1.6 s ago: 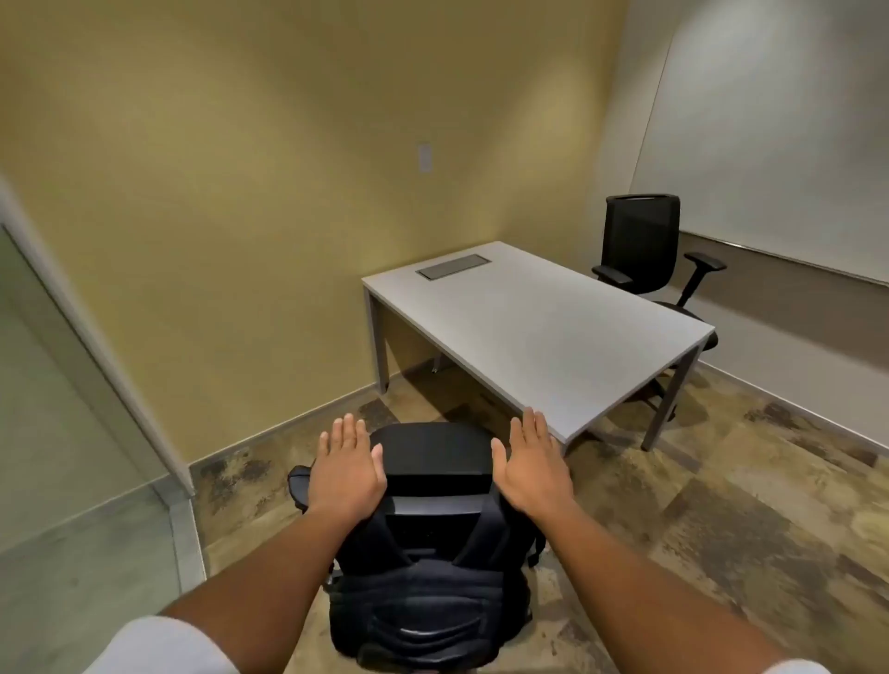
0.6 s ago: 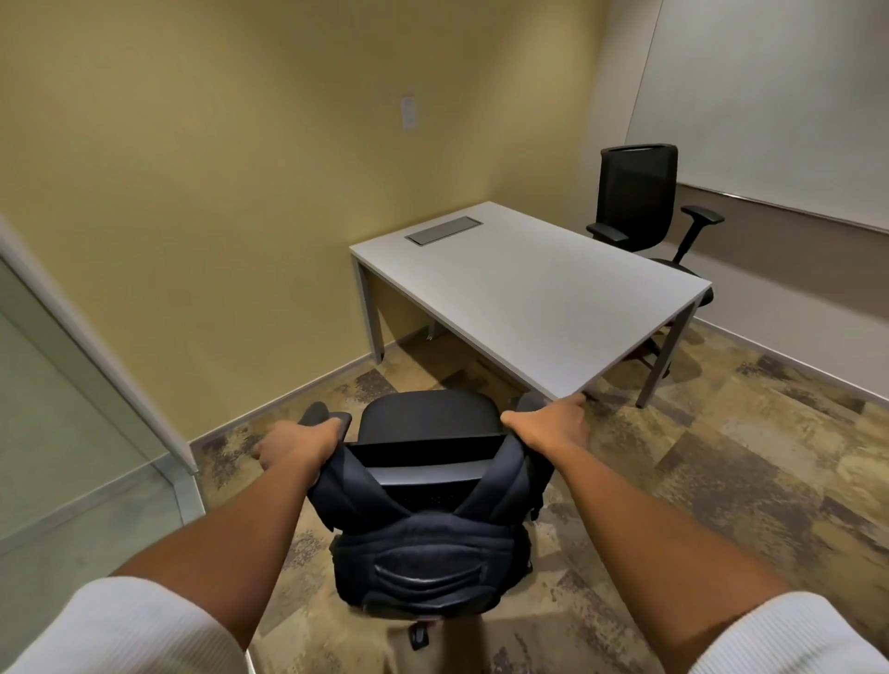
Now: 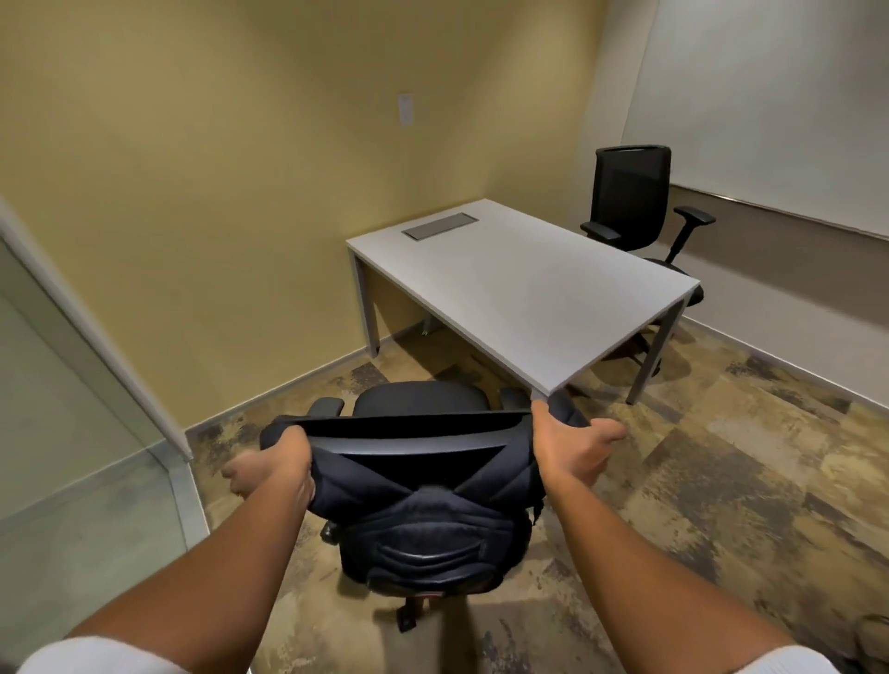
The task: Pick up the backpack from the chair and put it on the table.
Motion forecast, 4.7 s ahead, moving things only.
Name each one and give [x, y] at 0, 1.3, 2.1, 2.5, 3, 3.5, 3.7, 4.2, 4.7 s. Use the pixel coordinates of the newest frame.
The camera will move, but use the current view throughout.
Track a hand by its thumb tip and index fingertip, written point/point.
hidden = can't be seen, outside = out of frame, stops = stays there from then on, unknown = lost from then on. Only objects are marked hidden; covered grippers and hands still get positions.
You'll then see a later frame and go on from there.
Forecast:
black backpack with red logo: [431, 535] [468, 639] [430, 559] [350, 418] [274, 211] [323, 165] [324, 154] [322, 155] [321, 161]
left hand: [302, 432]/[250, 461] [210, 390]/[258, 413] [20, 174]/[40, 182] outside/[5, 0] outside [232, 43]/[248, 59] [257, 57]/[269, 73] [312, 69]/[315, 86] [314, 89]/[314, 104]
right hand: [539, 398]/[591, 423] [474, 162]/[470, 178] [486, 29]/[523, 16] outside/[519, 97] outside/[469, 67] [448, 42]/[442, 87] [443, 58]/[434, 97] [441, 90]/[425, 117] [420, 101]/[406, 122]

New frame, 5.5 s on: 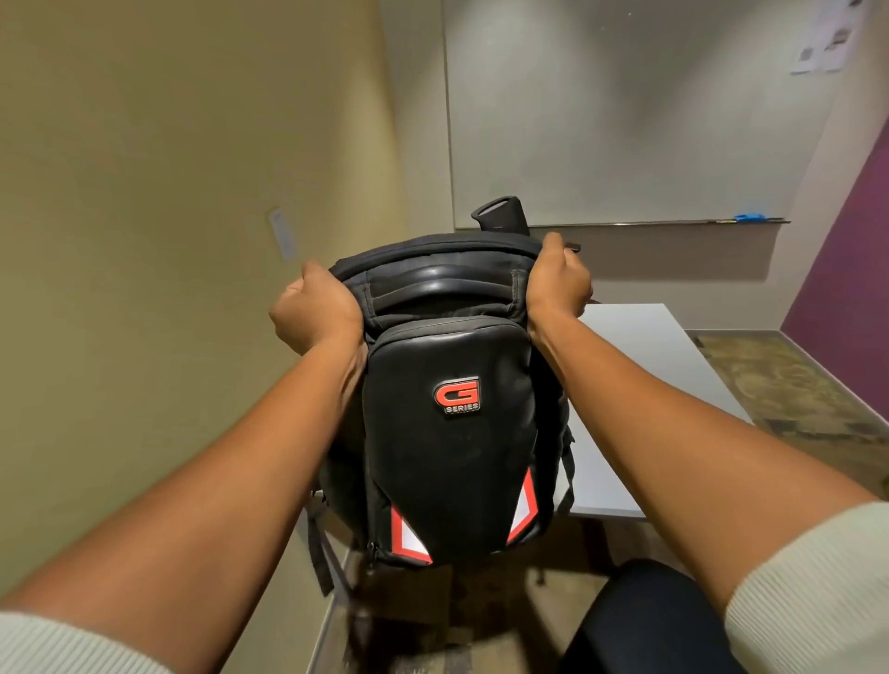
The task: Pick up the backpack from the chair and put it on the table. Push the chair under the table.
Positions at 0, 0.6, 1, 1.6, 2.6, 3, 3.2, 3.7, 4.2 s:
black backpack with red logo: [447, 406] [380, 366] [375, 354] [346, 346] [351, 351] [334, 325] [346, 341] stops
left hand: [313, 280]/[323, 299] [275, 260]/[286, 268] [282, 259]/[293, 257] [293, 284]/[303, 276] [292, 293]/[305, 300] [328, 283]/[346, 293] [363, 291]/[368, 297] [500, 358]/[496, 350] [671, 399]/[654, 383]
right hand: [552, 241]/[530, 267] [417, 225]/[404, 237] [394, 227]/[385, 238] [358, 242]/[355, 250] [349, 256]/[351, 264] [378, 290]/[391, 280] [406, 299]/[419, 287] [559, 381]/[572, 359] [740, 433]/[759, 404]

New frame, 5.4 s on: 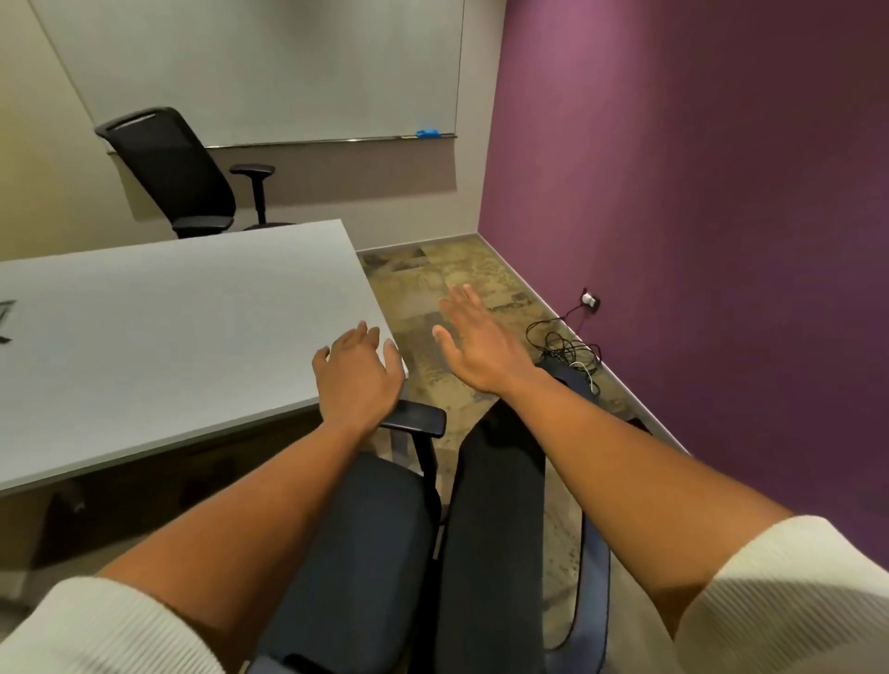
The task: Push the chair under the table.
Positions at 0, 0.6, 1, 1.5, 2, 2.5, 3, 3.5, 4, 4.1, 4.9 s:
black office chair: [438, 556] [438, 556] [438, 556] [438, 556] [438, 556] [438, 556] [438, 556] [438, 556] [320, 537] [309, 534] [244, 507]
left hand: [390, 341]/[375, 329] [404, 335]/[384, 331] [397, 376]/[368, 381] [400, 410]/[366, 415] [487, 482]/[454, 497] [537, 523]/[491, 553] [514, 527]/[466, 542] [430, 528]/[379, 536] [316, 529]/[262, 534] [290, 526]/[239, 529] [134, 468]/[88, 461]
right hand: [439, 326]/[445, 297] [418, 331]/[411, 309] [419, 362]/[396, 339] [427, 390]/[400, 366] [514, 421]/[474, 406] [544, 409]/[507, 402] [525, 411]/[490, 403] [468, 421]/[439, 406] [395, 425]/[374, 405] [377, 424]/[361, 405] [253, 402]/[262, 378]

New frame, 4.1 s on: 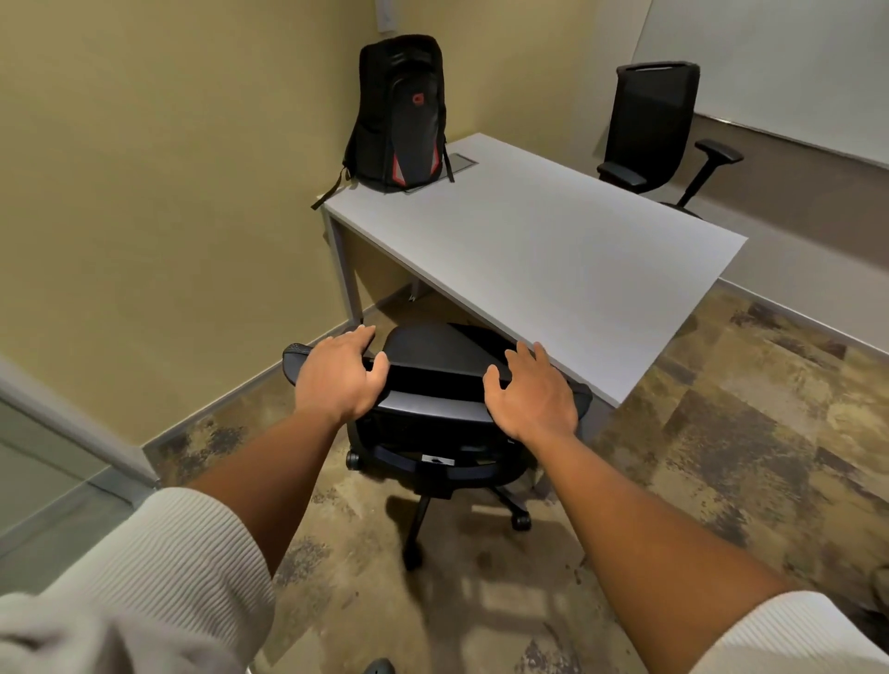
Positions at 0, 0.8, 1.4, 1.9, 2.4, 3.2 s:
black office chair: [438, 414] [423, 345] [419, 308] [403, 294] [404, 285] [418, 278]
left hand: [381, 353]/[370, 329] [381, 259]/[378, 241] [384, 218]/[384, 205] [370, 200]/[382, 188] [373, 189]/[385, 178] [389, 184]/[398, 174]
right hand: [492, 367]/[509, 352] [460, 283]/[488, 279] [444, 243]/[475, 247] [415, 230]/[449, 235] [414, 218]/[445, 224] [435, 212]/[464, 216]

